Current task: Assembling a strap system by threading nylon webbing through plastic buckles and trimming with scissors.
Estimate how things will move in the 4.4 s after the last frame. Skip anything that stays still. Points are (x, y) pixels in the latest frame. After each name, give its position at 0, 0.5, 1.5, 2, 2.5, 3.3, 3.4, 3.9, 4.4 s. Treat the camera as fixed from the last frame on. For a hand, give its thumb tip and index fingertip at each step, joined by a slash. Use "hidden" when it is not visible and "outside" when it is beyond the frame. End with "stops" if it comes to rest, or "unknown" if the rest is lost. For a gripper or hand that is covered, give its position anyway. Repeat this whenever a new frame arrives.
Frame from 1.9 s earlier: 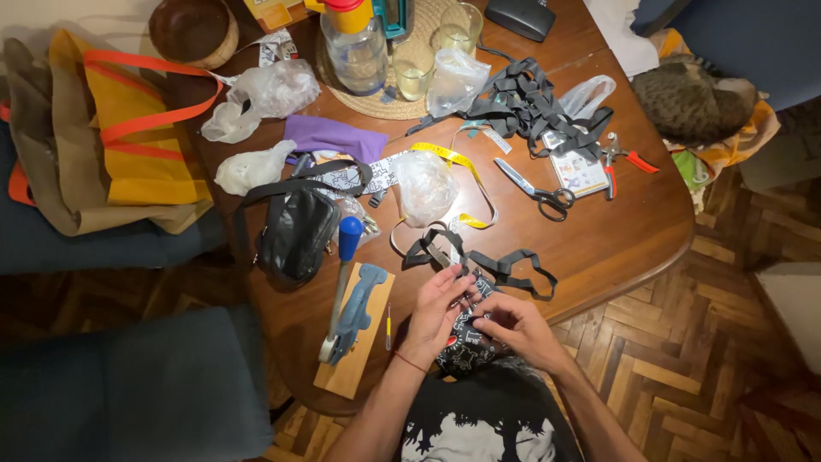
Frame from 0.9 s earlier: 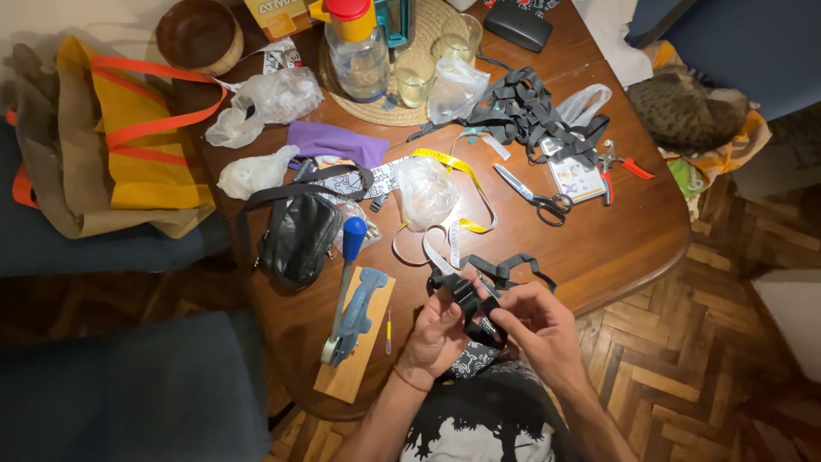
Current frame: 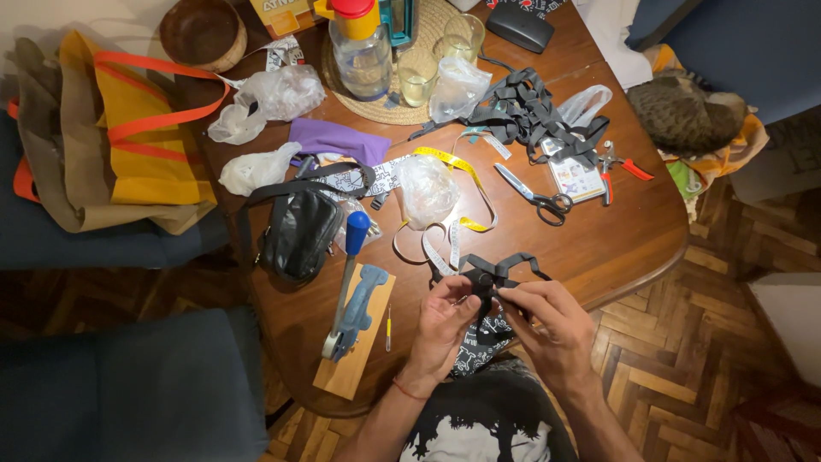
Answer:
black webbing strap with plastic buckle: (484, 287) (488, 298) (485, 296) (485, 296) (489, 303) (499, 308) (502, 309) (499, 329) (492, 322)
black-and-white patterned pouch with red heart: (480, 344) (475, 346) (471, 346) (473, 341) (479, 345) (474, 336) (472, 333) (479, 317) (484, 316)
left hand: (478, 302)/(474, 288) (495, 320)/(487, 296) (504, 324)/(494, 295) (488, 302)/(484, 290) (485, 306)/(486, 298) (493, 319)/(494, 297) (496, 322)/(495, 302) (493, 322)/(493, 321) (482, 314)/(485, 311)
right hand: (501, 302)/(501, 291) (497, 306)/(495, 295) (491, 299)/(483, 276) (490, 304)/(493, 295) (490, 302)/(497, 303) (505, 311)/(505, 304) (510, 311)/(508, 303) (497, 341)/(504, 324) (502, 358)/(502, 350)

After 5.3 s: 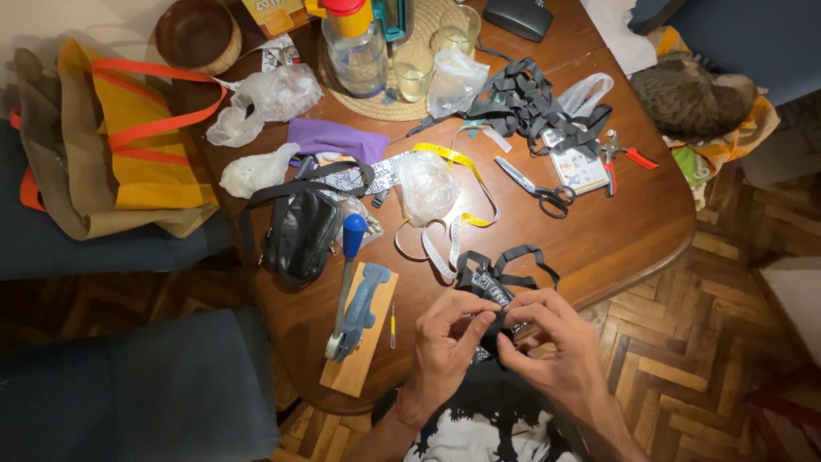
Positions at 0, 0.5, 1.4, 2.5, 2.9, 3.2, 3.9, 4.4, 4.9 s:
black webbing strap with plastic buckle: (500, 318) (498, 313) (509, 337) (521, 357) (517, 360) (519, 357) (525, 365) (520, 360) (509, 360)
left hand: (492, 313)/(498, 309) (484, 311)/(495, 298) (492, 321)/(493, 307) (510, 364)/(509, 348) (509, 363)/(500, 362) (511, 363)/(513, 350) (520, 369)/(517, 361) (520, 369)/(518, 358) (513, 390)/(502, 347)
right hand: (501, 337)/(504, 324) (500, 327)/(500, 316) (520, 340)/(529, 343) (538, 369)/(531, 358) (526, 374)/(530, 367) (532, 374)/(539, 368) (534, 363)/(544, 340) (531, 355)/(534, 341) (527, 374)/(523, 360)

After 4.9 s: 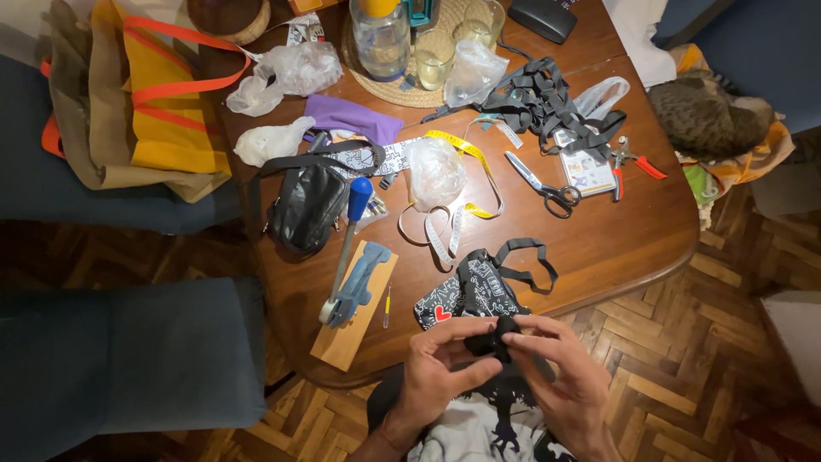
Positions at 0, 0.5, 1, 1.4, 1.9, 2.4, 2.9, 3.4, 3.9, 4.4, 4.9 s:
black-handled scissors: (548, 193) (548, 193) (548, 193) (548, 193) (543, 193) (541, 201) (567, 263) (566, 253) (585, 238) (567, 213) (555, 204)
black webbing strap with plastic buckle: (498, 338) (496, 336) (499, 326) (483, 291) (494, 236) (497, 209) (517, 209) (533, 210) (549, 196) (555, 196) (555, 207)
black-and-white patterned pouch with red heart: (470, 295) (470, 295) (470, 295) (466, 304) (491, 303) (488, 295) (516, 296) stops
left hand: (499, 367)/(492, 326) (492, 357)/(483, 319) (482, 331)/(504, 311) (505, 283)/(505, 295) (511, 225)/(511, 238) (516, 197)/(513, 206) (537, 204)/(535, 218) (554, 211)/(549, 221) (570, 199)/(566, 211) (578, 193)/(576, 198) (552, 183)/(566, 199)
right hand: (514, 352)/(511, 337) (510, 355)/(510, 335) (520, 327)/(533, 294) (535, 282)/(525, 256) (555, 204)/(555, 197) (542, 218)/(547, 202) (561, 299)/(537, 297) (570, 294)/(538, 284) (582, 278)/(560, 285) (557, 234)/(567, 235) (551, 220)/(546, 210)

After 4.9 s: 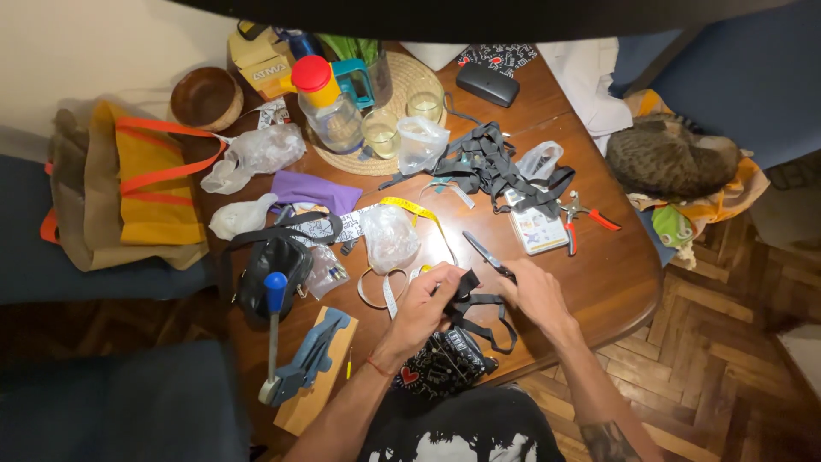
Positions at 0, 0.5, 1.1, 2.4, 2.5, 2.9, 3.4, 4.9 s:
black webbing strap with plastic buckle: (463, 285) (464, 302) (472, 313) (483, 317) (483, 318) (483, 320) (485, 319) (486, 326)
left hand: (456, 263)/(477, 276) (451, 294)/(473, 270) (455, 310)/(474, 279) (468, 328)/(476, 315) (467, 325)/(474, 311) (476, 339)/(480, 312) (470, 331)/(477, 322) (479, 347)/(481, 310)
right hand: (499, 279)/(497, 268) (472, 288)/(482, 283) (494, 306)/(489, 296) (499, 324)/(495, 316) (498, 327)/(494, 318) (497, 329)/(494, 323) (494, 336)/(488, 329) (492, 350)/(495, 336)

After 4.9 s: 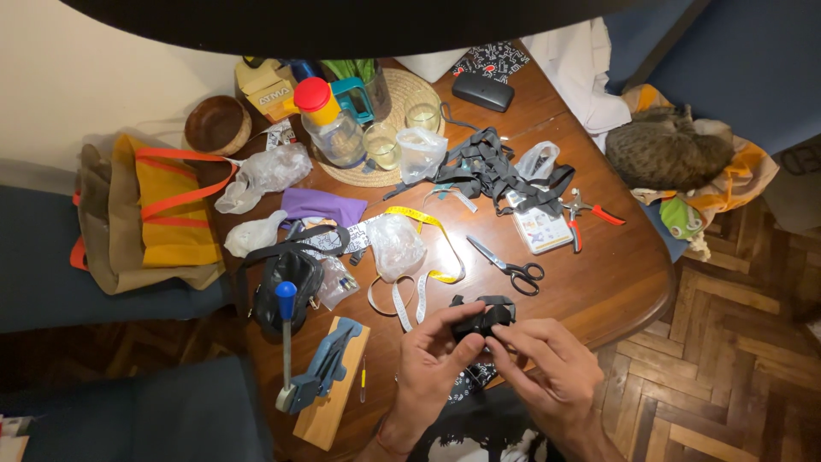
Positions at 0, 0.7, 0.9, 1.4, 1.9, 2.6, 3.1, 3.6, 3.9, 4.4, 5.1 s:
black webbing strap with plastic buckle: (486, 321) (484, 321) (483, 324) (477, 330) (472, 328) (457, 292) (461, 269) (454, 262) (452, 261) stops
black-and-white patterned pouch with red heart: (472, 379) (472, 379) (472, 379) (472, 379) (472, 379) (454, 369) (460, 366) (460, 366) (460, 366) hidden hidden
left hand: (480, 341)/(482, 306) (479, 342)/(478, 308) (484, 351)/(479, 312) (485, 359)/(470, 311) (484, 356)/(468, 313) (458, 297)/(458, 285) (460, 270)/(462, 263) (450, 261)/(456, 254) (447, 265)/(453, 255) (446, 269)/(449, 256) (451, 275)/(449, 259)
right hand: (493, 344)/(495, 329) (491, 338)/(490, 327) (497, 346)/(490, 336) (490, 346)/(492, 337) (483, 339)/(485, 334) (462, 287)/(461, 287) (466, 265)/(461, 263) (460, 257)/(462, 253) (460, 256)/(456, 253) (455, 258)/(449, 260) (455, 263)/(451, 260)

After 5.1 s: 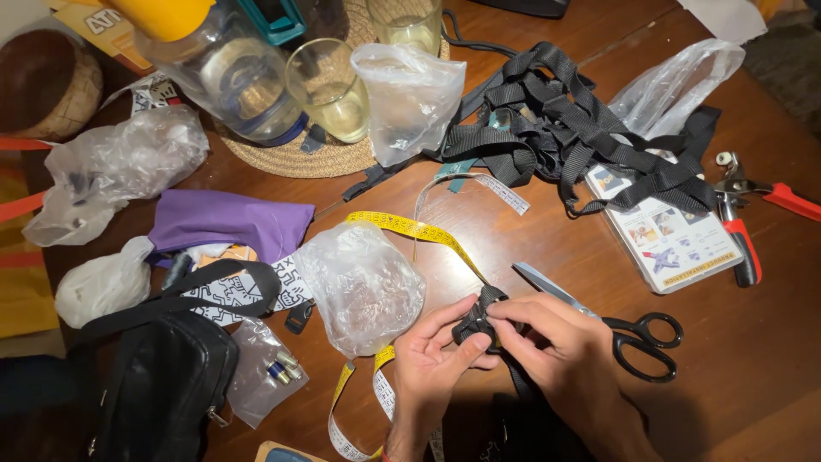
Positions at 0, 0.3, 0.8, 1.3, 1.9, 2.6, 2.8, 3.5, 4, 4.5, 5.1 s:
left hand: (486, 338)/(476, 300) (490, 338)/(476, 302) (495, 339)/(469, 306) (439, 320)/(466, 321) (467, 326)/(469, 325) (455, 335)/(462, 335) (467, 326)/(468, 319) (484, 331)/(481, 313) (473, 333)/(464, 310) (472, 336)/(463, 316) (469, 332)/(461, 310)
right hand: (497, 320)/(489, 315) (494, 321)/(494, 316) (495, 323)/(494, 300) (493, 321)/(498, 301) (484, 336)/(495, 313) (492, 335)/(495, 309) (497, 323)/(498, 303) (500, 313)/(510, 302) (495, 325)/(499, 300) (503, 319)/(499, 309) (492, 317)/(484, 312)

